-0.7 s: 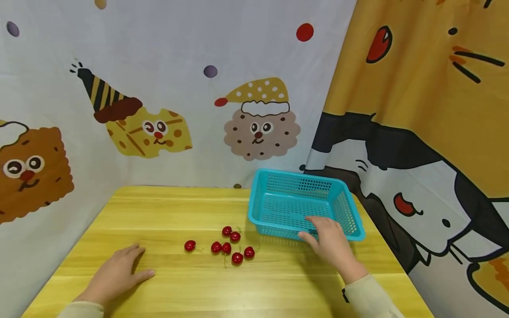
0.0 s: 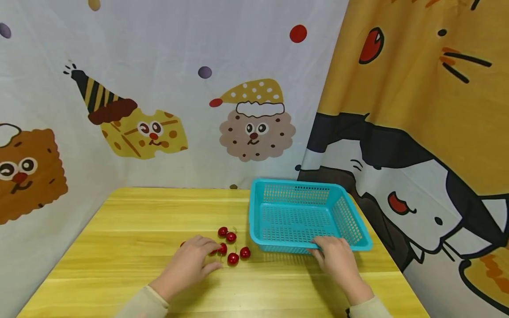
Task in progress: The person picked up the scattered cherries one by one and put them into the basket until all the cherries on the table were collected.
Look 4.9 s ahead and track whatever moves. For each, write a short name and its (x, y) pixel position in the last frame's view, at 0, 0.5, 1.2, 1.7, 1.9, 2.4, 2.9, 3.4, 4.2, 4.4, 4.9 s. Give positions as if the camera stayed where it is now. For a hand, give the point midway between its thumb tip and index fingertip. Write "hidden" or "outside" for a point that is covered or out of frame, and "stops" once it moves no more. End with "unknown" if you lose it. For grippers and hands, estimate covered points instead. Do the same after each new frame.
turquoise plastic basket: (306, 216) (311, 224) stops
red cherry: (245, 253) (246, 254) (246, 254) (231, 236) (224, 228) (232, 226) (244, 232) (248, 234) (266, 231) (271, 231) (282, 234)
left hand: (221, 258) (250, 257) (249, 258) (237, 239) (232, 231) (240, 228) (251, 235) (257, 237) (275, 234) (280, 233) (289, 238)
right hand: (311, 250) (317, 258) (318, 260) (319, 261) (319, 261) (318, 261) (318, 261) (314, 260) stops

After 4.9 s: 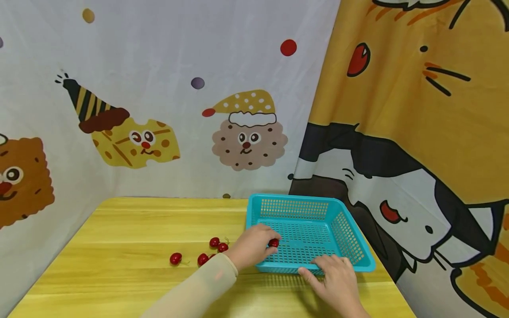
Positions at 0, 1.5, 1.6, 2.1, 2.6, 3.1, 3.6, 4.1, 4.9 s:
red cherry: (274, 243) hidden hidden hidden hidden (257, 263) stops
left hand: (281, 247) (267, 253) (267, 252) (269, 256) (280, 254) (257, 231) (232, 273) (228, 281) (227, 274)

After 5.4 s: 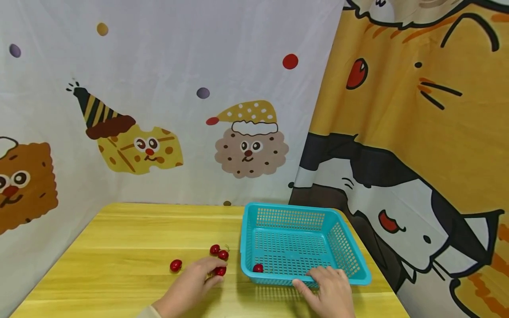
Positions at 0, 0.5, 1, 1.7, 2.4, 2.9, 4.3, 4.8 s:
red cherry: (220, 271) (232, 259) (253, 247) (271, 248) (271, 256) hidden hidden (264, 264)
left hand: (226, 274) (238, 262) (260, 251) (279, 253) (276, 261) (268, 258) (275, 265) (277, 256)

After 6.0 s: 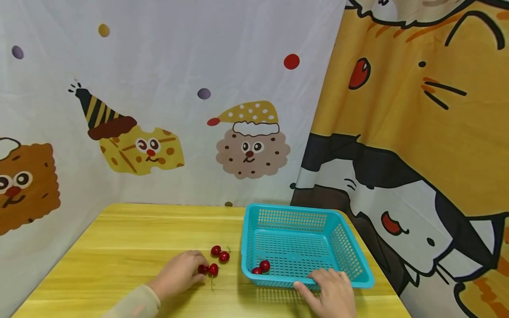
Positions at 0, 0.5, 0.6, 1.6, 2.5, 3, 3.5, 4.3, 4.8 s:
red cherry: (203, 269) (201, 268) (201, 268) (199, 268) (197, 261) (212, 246) (258, 235) (271, 243) hidden
left hand: (207, 275) (206, 274) (206, 274) (206, 275) (204, 266) (219, 250) (265, 239) (277, 249) (272, 254)

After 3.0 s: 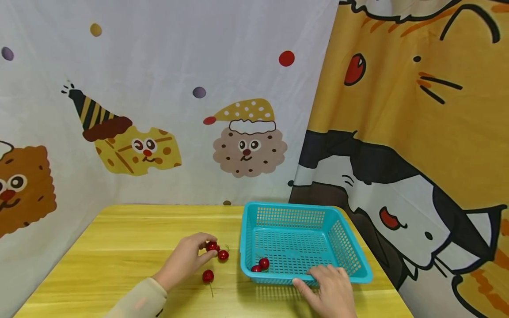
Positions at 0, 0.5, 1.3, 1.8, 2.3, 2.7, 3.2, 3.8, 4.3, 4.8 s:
red cherry: (211, 246) (257, 233) (270, 241) hidden hidden hidden (262, 253) stops
left hand: (218, 249) (263, 237) (276, 247) (271, 252) (269, 253) (275, 249) (242, 230) (188, 263) (180, 274) (179, 273)

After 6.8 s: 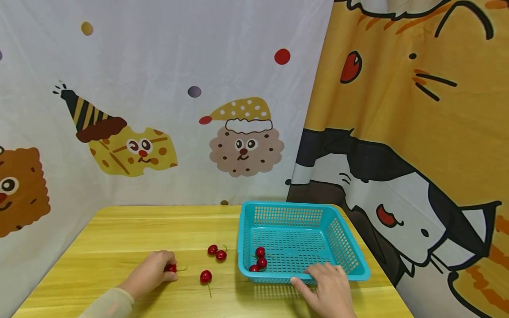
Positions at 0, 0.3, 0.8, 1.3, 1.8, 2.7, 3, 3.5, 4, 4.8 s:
red cherry: (170, 268) (172, 265) (200, 240) (252, 238) (276, 256) (275, 261) (273, 264) (269, 269) stops
left hand: (177, 276) (179, 272) (207, 245) (259, 243) (284, 263) (282, 267) (280, 269) (278, 251) (206, 253) (208, 282)

